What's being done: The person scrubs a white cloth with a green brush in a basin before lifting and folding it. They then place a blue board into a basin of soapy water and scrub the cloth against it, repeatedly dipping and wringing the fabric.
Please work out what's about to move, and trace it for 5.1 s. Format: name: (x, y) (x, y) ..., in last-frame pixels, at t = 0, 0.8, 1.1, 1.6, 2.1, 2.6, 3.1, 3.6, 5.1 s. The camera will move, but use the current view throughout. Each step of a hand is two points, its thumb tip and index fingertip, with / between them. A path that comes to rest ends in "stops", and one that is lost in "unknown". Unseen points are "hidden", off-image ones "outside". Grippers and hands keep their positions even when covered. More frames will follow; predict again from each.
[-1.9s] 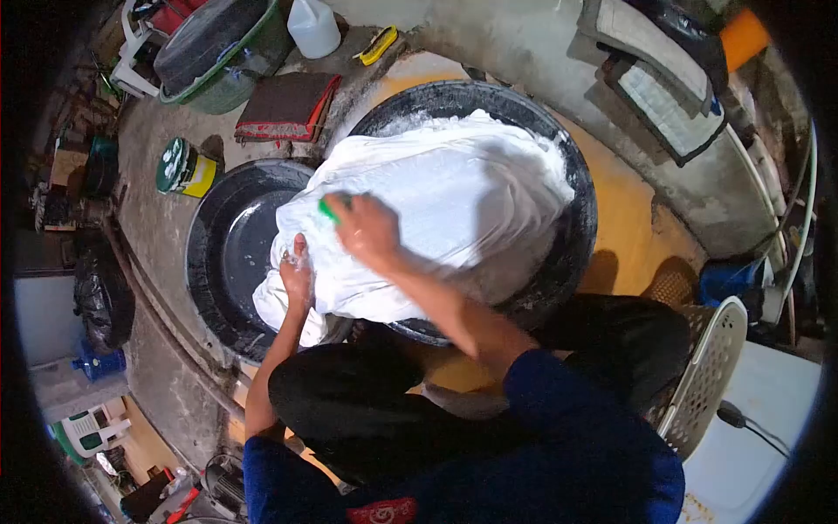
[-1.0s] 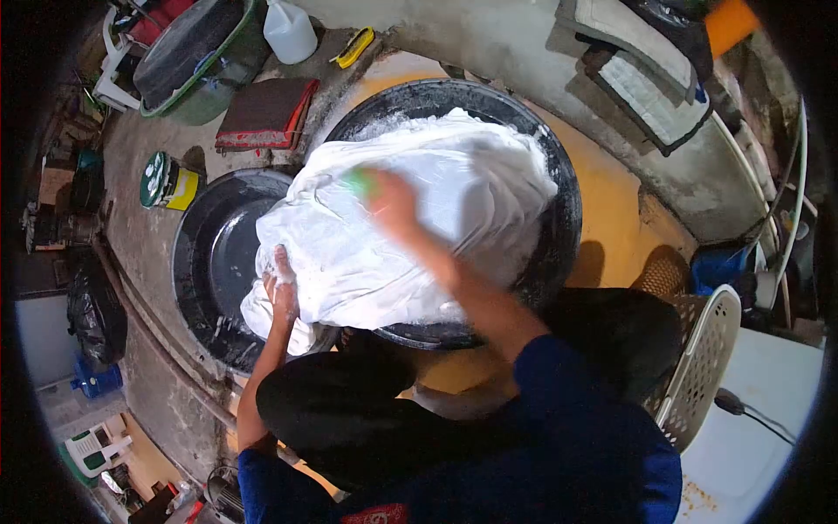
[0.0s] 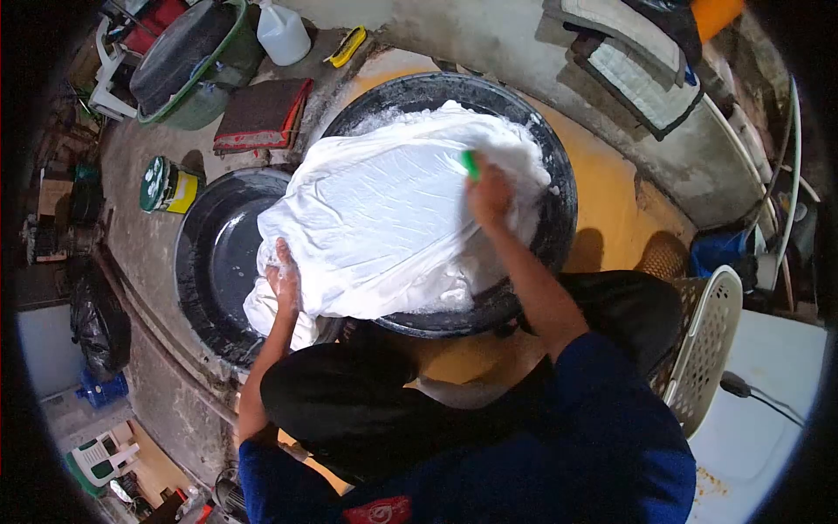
green scrub brush: (471, 165) (465, 150) (388, 166) (453, 125) (379, 145) (292, 232) (359, 203) (467, 173) (298, 216)
right hand: (443, 186)/(439, 177) (444, 171)/(444, 158) (392, 177)/(390, 158) (423, 144)/(424, 133) (381, 153)/(379, 143) (330, 219)/(321, 205) (375, 214)/(362, 193) (466, 185)/(467, 168) (321, 221)/(306, 205)

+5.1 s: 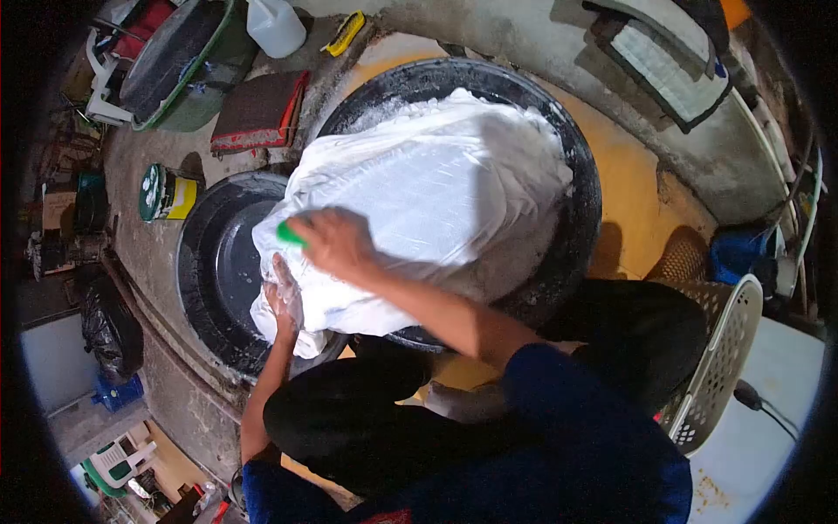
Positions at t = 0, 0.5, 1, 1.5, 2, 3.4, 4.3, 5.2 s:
green scrub brush: (292, 232) (548, 134) (524, 146) (516, 151) (497, 128) (334, 230) (505, 171) (515, 281)
white cloth: (406, 210) (411, 224) (406, 218) (395, 231) (390, 231) (409, 231) (377, 240) (289, 339)
left hand: (275, 260)/(293, 280) (366, 275)/(360, 252) (402, 335)/(409, 319) (289, 267)/(268, 248) (287, 243)/(260, 254) (283, 243)/(267, 249) (264, 257)/(268, 246) (171, 331)/(158, 305)
right hand: (317, 235)/(299, 220) (539, 129)/(551, 115) (514, 143)/(524, 129) (503, 150)/(516, 130) (472, 142)/(474, 129) (368, 223)/(357, 208) (496, 171)/(495, 151) (266, 277)/(252, 260)

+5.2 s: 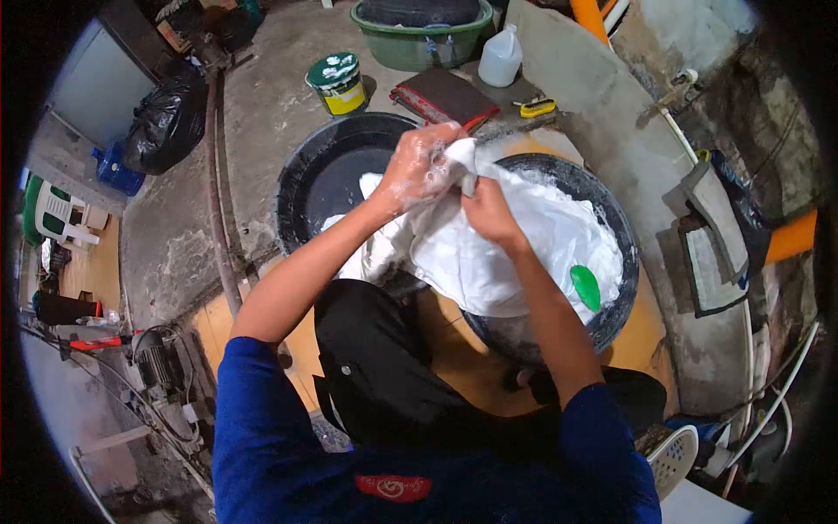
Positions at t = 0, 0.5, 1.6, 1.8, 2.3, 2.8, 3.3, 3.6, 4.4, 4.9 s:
white cloth: (471, 242) (517, 223) (458, 261) (462, 259) (455, 252) (451, 203) (513, 243) (478, 245) (485, 253) (494, 261)
left hand: (443, 160)/(456, 141) (409, 239)/(399, 203) (470, 181)/(465, 165) (423, 224)/(420, 198) (388, 240)/(384, 222) (302, 113)/(303, 106) (491, 134)/(490, 128) (540, 255)/(544, 244) (410, 186)/(407, 197) (487, 193)/(479, 157)
right hand: (461, 202)/(457, 185) (615, 140)/(600, 122) (463, 233)/(463, 191) (511, 245)/(494, 227) (515, 256)/(501, 233) (575, 136)/(555, 101) (648, 227)/(646, 206) (535, 269)/(542, 246) (550, 275)/(540, 260) (531, 273)/(541, 234)

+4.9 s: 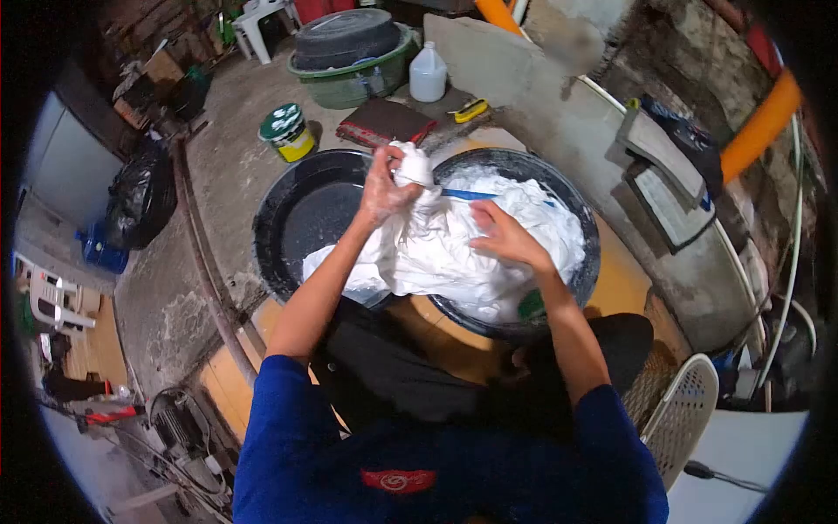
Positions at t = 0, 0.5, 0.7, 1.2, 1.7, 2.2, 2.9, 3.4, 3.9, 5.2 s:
white cloth: (439, 242) (487, 250) (508, 244) (494, 251) (435, 237) (433, 237) (431, 238) (295, 182) (318, 237) (388, 244)
left hand: (417, 187)/(404, 160) (466, 250)/(476, 191) (472, 268)/(491, 210) (467, 236)/(471, 210) (371, 199)/(373, 160) (360, 175)/(353, 168) (337, 161)/(327, 156) (182, 99)/(175, 97) (277, 146)/(275, 129) (462, 248)/(457, 231)
right hand: (475, 244)/(476, 210) (546, 215)/(552, 188) (595, 216)/(600, 190) (572, 228)/(578, 209) (424, 159)/(445, 138) (524, 244)/(542, 240) (500, 179)/(501, 186) (248, 6)/(251, 15) (347, 177)/(348, 165) (476, 239)/(471, 225)

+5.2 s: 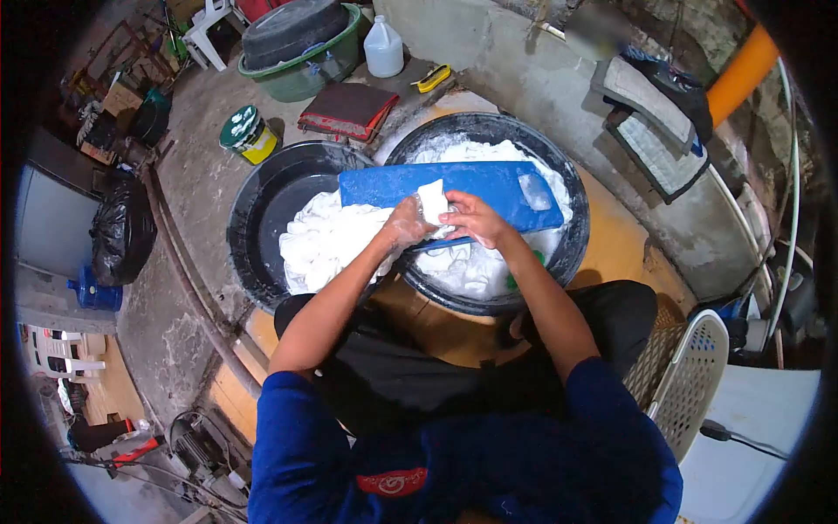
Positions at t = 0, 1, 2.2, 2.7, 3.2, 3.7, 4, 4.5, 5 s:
white cloth: (354, 236) (354, 238) (356, 235) (352, 238) (352, 242) (363, 239) (366, 237) (382, 236) (361, 220)
left hand: (433, 227)/(427, 209) (440, 210)/(432, 203) (433, 212)/(429, 193) (449, 224)/(442, 199) (432, 232)/(427, 196) (391, 204)/(391, 187) (389, 199)/(391, 188) (416, 208)/(421, 178) (376, 128)/(384, 125)
right hand: (444, 217)/(438, 202) (446, 220)/(440, 200) (449, 219)/(438, 196) (446, 214)/(446, 197) (461, 201)/(457, 186) (475, 183)/(469, 168) (485, 199)/(469, 194) (474, 182)/(453, 162) (389, 196)/(401, 193)

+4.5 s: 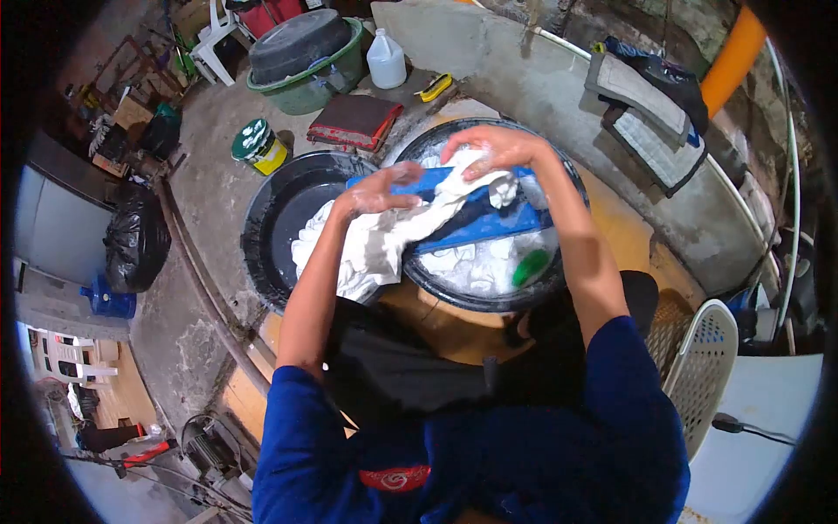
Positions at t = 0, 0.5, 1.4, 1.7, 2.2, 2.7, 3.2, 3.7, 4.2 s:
white cloth: (386, 233) (366, 219) (411, 190) (404, 210) (388, 225) (379, 216) (345, 178) (382, 215) (398, 234)
left hand: (417, 206)/(421, 179) (377, 134)/(385, 131) (385, 131)/(390, 119) (436, 150)/(442, 138) (454, 206)/(436, 198) (347, 191)/(338, 191) (268, 47)/(262, 47) (353, 124)/(357, 119) (421, 199)/(418, 190)
right hand: (469, 179)/(449, 162) (392, 196)/(404, 194) (505, 127)/(504, 128) (469, 137)/(475, 101) (457, 125)/(463, 115) (495, 140)/(493, 127) (464, 154)/(451, 122) (466, 141)/(455, 135) (489, 170)/(484, 159)

